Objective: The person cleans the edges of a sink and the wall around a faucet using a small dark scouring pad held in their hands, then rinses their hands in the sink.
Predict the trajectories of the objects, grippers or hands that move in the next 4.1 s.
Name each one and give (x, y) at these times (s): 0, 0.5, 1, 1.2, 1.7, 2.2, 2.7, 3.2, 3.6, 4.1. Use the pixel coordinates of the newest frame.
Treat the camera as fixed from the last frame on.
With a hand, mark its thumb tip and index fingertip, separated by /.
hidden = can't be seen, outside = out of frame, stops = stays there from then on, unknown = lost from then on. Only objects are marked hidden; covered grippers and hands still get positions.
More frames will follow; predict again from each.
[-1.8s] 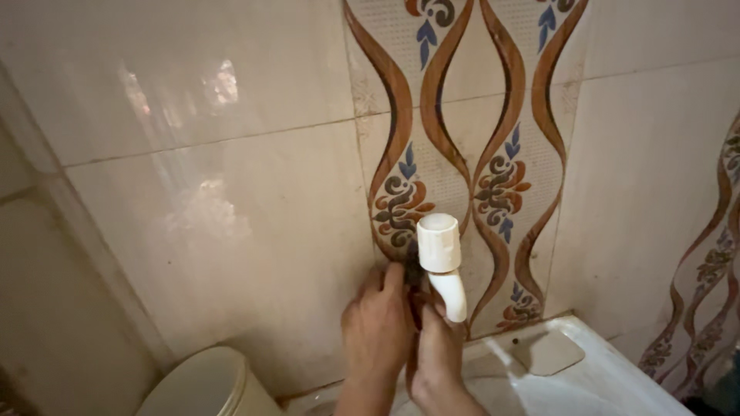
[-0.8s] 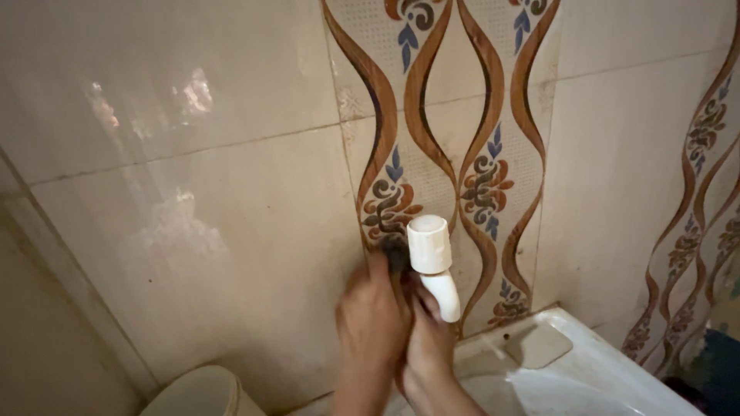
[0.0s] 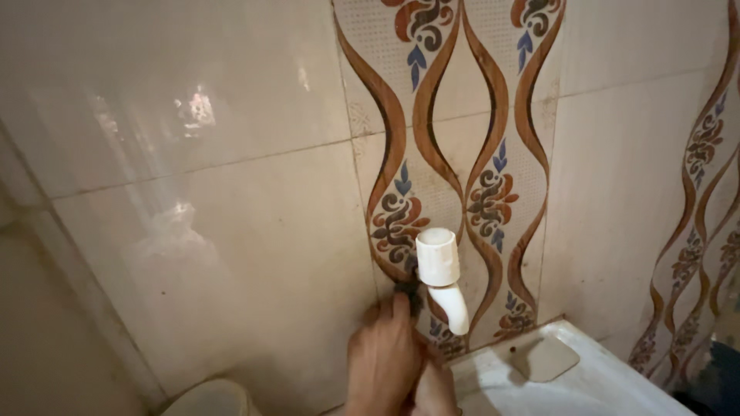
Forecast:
dark steel-wool scouring pad: (408, 295) (410, 247) (412, 286) (411, 258) (422, 275) (416, 231) (424, 303) (418, 206) (422, 255) (438, 307)
left hand: (407, 323)/(403, 308) (407, 281)/(403, 269) (406, 319)/(402, 302) (408, 291)/(399, 275) (411, 303)/(408, 290) (394, 243)/(396, 227) (406, 320)/(410, 307) (402, 223)/(396, 209) (411, 264)/(406, 259) (421, 315)/(427, 293)
right hand: (411, 333)/(400, 321) (410, 294)/(394, 289) (409, 320)/(400, 316) (414, 294)/(409, 286) (420, 306)/(410, 299) (411, 254)/(404, 244) (413, 324)/(404, 318) (406, 245)/(408, 235) (419, 282)/(408, 267) (432, 313)/(435, 296)

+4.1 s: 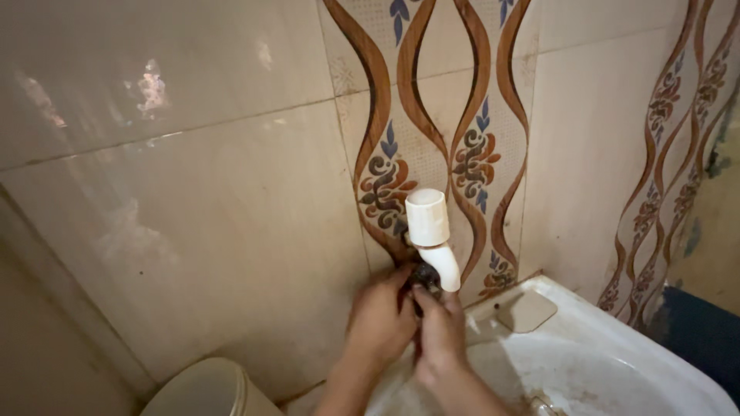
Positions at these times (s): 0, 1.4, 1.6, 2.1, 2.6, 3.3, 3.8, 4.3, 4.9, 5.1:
dark steel-wool scouring pad: (423, 277) (492, 305) (503, 312) (509, 311) (509, 307) (434, 217) (405, 203) (409, 183) (405, 204) (395, 205)
left hand: (407, 285)/(412, 263) (469, 312)/(471, 298) (504, 321)/(496, 293) (495, 353)/(484, 295) (493, 354)/(488, 330) (431, 235)/(421, 197) (447, 230)/(445, 212) (443, 234)/(427, 208) (461, 237)/(450, 204) (452, 235)/(447, 215)
right hand: (417, 284)/(419, 267) (497, 323)/(496, 304) (504, 321)/(501, 306) (517, 324)/(514, 298) (516, 324)/(511, 300) (435, 229)/(417, 197) (413, 211)/(411, 184) (406, 189)/(417, 170) (400, 240)/(397, 190) (387, 214)/(401, 193)

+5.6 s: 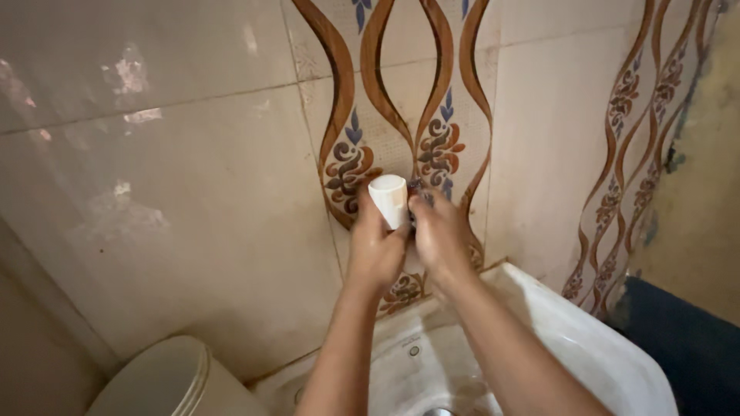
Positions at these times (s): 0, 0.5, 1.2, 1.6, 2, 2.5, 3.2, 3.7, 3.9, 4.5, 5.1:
dark steel-wool scouring pad: (417, 199) (421, 211) (429, 237) (406, 253) (427, 244) (401, 259) (423, 249) (428, 238) (423, 235) (426, 222) (427, 220)
left hand: (403, 216)/(389, 181) (416, 252)/(386, 180) (382, 191)/(386, 178) stops
right hand: (417, 199)/(413, 199) (417, 206)/(408, 194) (410, 238)/(416, 229) (402, 252)/(405, 236) (417, 228)/(415, 225) (395, 251)/(396, 240) (418, 229)/(409, 219) (419, 224)/(418, 203) stops

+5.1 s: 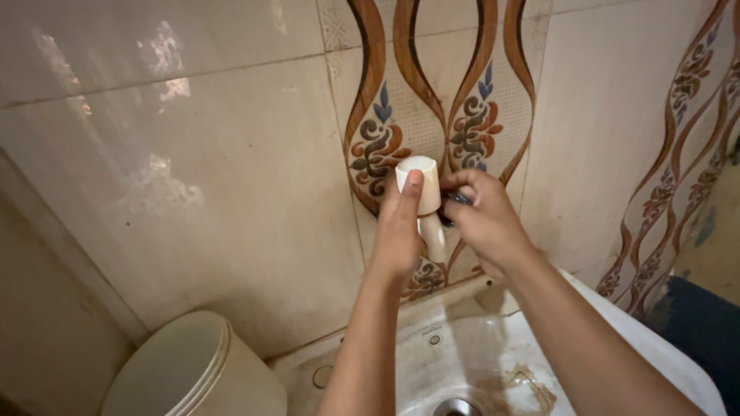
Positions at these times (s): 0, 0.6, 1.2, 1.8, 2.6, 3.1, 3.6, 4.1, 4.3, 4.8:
dark steel-wool scouring pad: (456, 202) (447, 247) (431, 225) (445, 225) (453, 236) (455, 230) (448, 237) (427, 233) (415, 230) (421, 237)
left hand: (413, 173)/(430, 167) (409, 172)/(425, 168) (413, 170)/(428, 166) (413, 170)/(426, 163) (411, 173)/(425, 167) (443, 242)/(416, 222) (439, 237)/(428, 249) (419, 244)/(411, 230) (409, 234)/(405, 219) (407, 258)/(401, 250)
right hand: (442, 203)/(442, 185) (432, 248)/(433, 226) (415, 243)/(452, 206) (416, 247)/(424, 217) (429, 256)/(424, 258) (459, 236)/(437, 230) (451, 239)/(453, 223) (439, 242)/(440, 208) (425, 239)/(422, 211) (431, 252)/(415, 227)

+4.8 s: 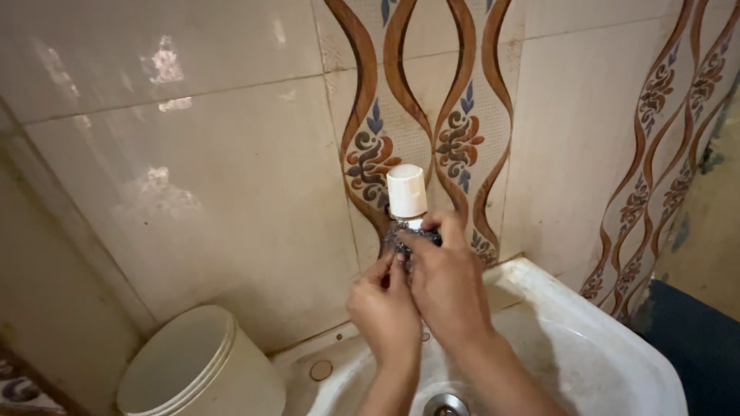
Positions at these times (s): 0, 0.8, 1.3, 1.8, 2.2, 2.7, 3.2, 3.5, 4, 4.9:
dark steel-wool scouring pad: (409, 240) (400, 240) (408, 247) (395, 246) (416, 249) (391, 237) (405, 234) (398, 240) stops
left hand: (397, 260)/(392, 253) (389, 243)/(387, 231) (389, 236)/(381, 228) (375, 221)/(371, 217) (401, 235)/(393, 224) (371, 220)/(367, 212) (410, 233)/(387, 216) (393, 227)/(384, 218) stops
right hand: (418, 253)/(403, 231) (417, 250)/(412, 232) (414, 241)/(412, 224) (400, 241)/(399, 226) (426, 234)/(421, 220) (395, 236)/(409, 228) (425, 231)/(422, 218) (413, 226)/(420, 225) (425, 227)/(421, 216) (413, 231)/(416, 224)

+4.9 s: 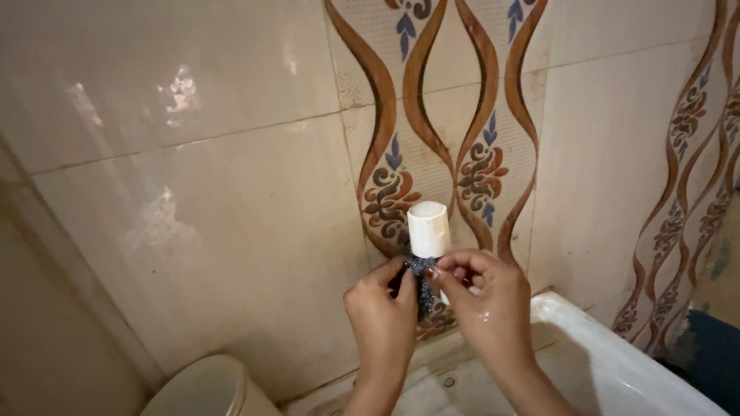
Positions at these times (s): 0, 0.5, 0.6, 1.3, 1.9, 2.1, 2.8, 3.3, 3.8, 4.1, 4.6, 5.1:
dark steel-wool scouring pad: (421, 278) (398, 248) (400, 242) (393, 233) (396, 235) (398, 212) (400, 215) (402, 276) (398, 245) (405, 273) (401, 211) (398, 244)
left hand: (409, 273)/(402, 260) (392, 245)/(387, 230) (394, 238)/(389, 222) (389, 250)/(385, 216) (404, 254)/(402, 237) (385, 222)/(394, 193) (389, 230)/(399, 195) (402, 282)/(393, 254) (403, 257)/(403, 238) (405, 281)/(401, 266) (397, 233)/(399, 206) (398, 264)/(400, 238)
right hand: (435, 274)/(439, 265) (430, 280)/(437, 272) (431, 280)/(438, 272) (429, 282)/(444, 270) (431, 283)/(447, 266) (433, 283)/(449, 266) (429, 283)/(446, 265) (422, 283)/(445, 267) (426, 279)/(449, 259) stops

